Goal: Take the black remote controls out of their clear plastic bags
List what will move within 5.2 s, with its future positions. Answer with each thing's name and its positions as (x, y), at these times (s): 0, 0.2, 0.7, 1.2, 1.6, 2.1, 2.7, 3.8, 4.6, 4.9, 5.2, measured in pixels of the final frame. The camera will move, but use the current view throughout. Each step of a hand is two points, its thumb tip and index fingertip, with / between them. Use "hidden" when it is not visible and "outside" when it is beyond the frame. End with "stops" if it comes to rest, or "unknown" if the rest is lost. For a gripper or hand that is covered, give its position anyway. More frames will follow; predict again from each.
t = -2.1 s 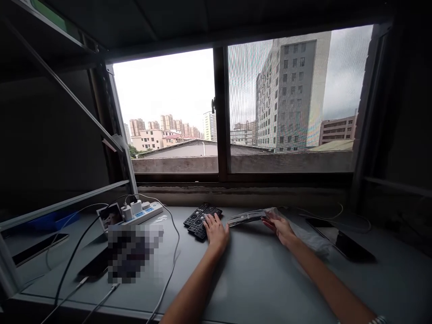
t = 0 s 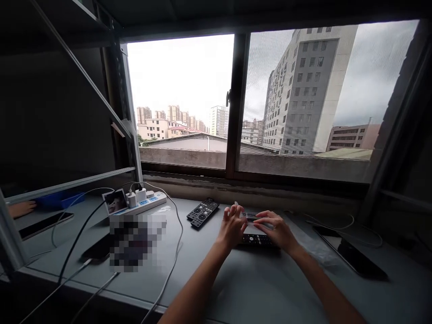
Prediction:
black remote control with white buttons: (258, 241) (258, 241) (254, 242) (262, 229) (276, 212) (266, 218) (265, 218) (261, 209) (267, 207) (268, 209) (279, 214)
clear plastic bag: (248, 218) (235, 217) (216, 219) (207, 220) (219, 240) (216, 239) (213, 235) (213, 234) (213, 231) (217, 230) (223, 231)
left hand: (245, 223)/(247, 223) (227, 216)/(232, 215) (233, 228)/(239, 226) (222, 221)/(229, 215) (239, 232)/(242, 232) (240, 235)/(243, 230) (239, 230)/(243, 232) (237, 225)/(242, 228) (237, 227)/(238, 227) (240, 227)/(241, 227) (247, 229)/(245, 225)
right hand: (255, 223)/(253, 223) (268, 220)/(267, 221) (263, 248)/(262, 239) (275, 226)/(267, 221) (273, 221)/(276, 223) (274, 226)/(279, 220) (283, 223)/(277, 215) (270, 221)/(271, 213) (278, 216)/(276, 206) (271, 214)/(276, 210) (281, 214)/(281, 215)

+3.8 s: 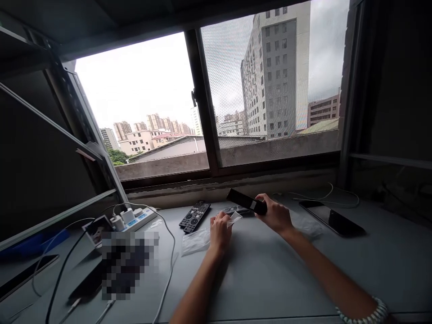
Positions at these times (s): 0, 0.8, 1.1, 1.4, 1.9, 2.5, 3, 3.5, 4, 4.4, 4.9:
black remote control with white buttons: (247, 202) (251, 199) (253, 200) (265, 202) (264, 197) (259, 192) (257, 194) (260, 205) (262, 214) (264, 215) (261, 210)
clear plastic bag: (207, 238) (207, 235) (211, 233) (218, 232) (223, 232) (205, 233) (205, 234) (207, 234) (212, 231) (215, 235) (211, 238)
left hand: (229, 223)/(233, 224) (230, 224)/(231, 224) (232, 224)/(233, 223) (239, 224)/(237, 220) (243, 228)/(244, 227) (228, 220)/(230, 216) (230, 224)/(230, 216) (235, 226)/(234, 217) (247, 231)/(244, 224) (257, 242)/(247, 232) (252, 232)/(243, 225)
right hand: (258, 210)/(258, 203) (263, 204)/(259, 195) (256, 204)/(261, 199) (266, 202)/(268, 202) (270, 200)/(271, 201) (263, 195)/(265, 193) (268, 193)/(266, 191) (278, 195)/(273, 195) (273, 197)/(269, 199) (272, 197)/(267, 202) (266, 195)/(261, 201)

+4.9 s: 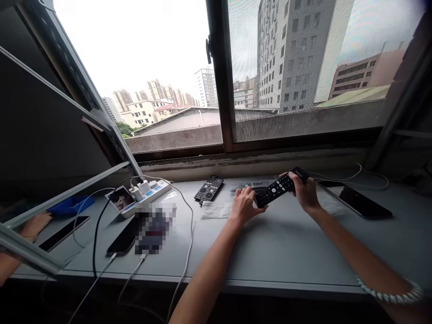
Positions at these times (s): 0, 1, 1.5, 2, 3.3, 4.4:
black remote control with white buttons: (279, 187) (271, 189) (277, 186) (276, 188) (275, 186) (275, 184)
left hand: (267, 207)/(257, 200) (256, 203)/(251, 195) (264, 203)/(255, 194) (267, 205)/(257, 196) (258, 202)/(254, 195) (255, 201)/(250, 192)
right hand: (289, 173)/(281, 178) (275, 183)/(272, 184) (280, 179)/(278, 181) (276, 182)/(275, 184) (280, 178)/(286, 171) (282, 178)/(287, 166)

